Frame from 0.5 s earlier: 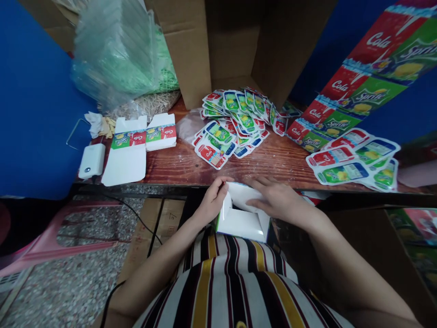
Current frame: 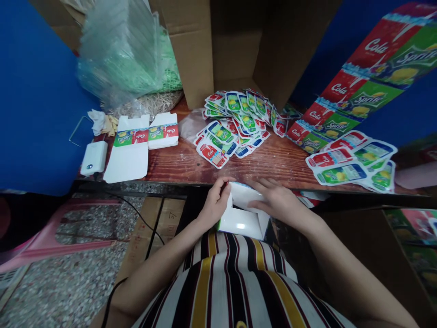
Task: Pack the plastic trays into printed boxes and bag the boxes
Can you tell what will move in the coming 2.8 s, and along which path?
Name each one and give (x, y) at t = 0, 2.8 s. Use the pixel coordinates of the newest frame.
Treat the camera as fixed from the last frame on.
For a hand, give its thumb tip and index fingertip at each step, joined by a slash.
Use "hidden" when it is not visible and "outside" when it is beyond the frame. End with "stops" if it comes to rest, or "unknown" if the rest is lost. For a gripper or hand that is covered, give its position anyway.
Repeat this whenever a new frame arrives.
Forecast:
printed carton with white interior: (243, 212) (252, 161)
left hand: (230, 184)/(234, 181) (245, 169)/(249, 172)
right hand: (251, 201)/(247, 181) (271, 181)/(254, 185)

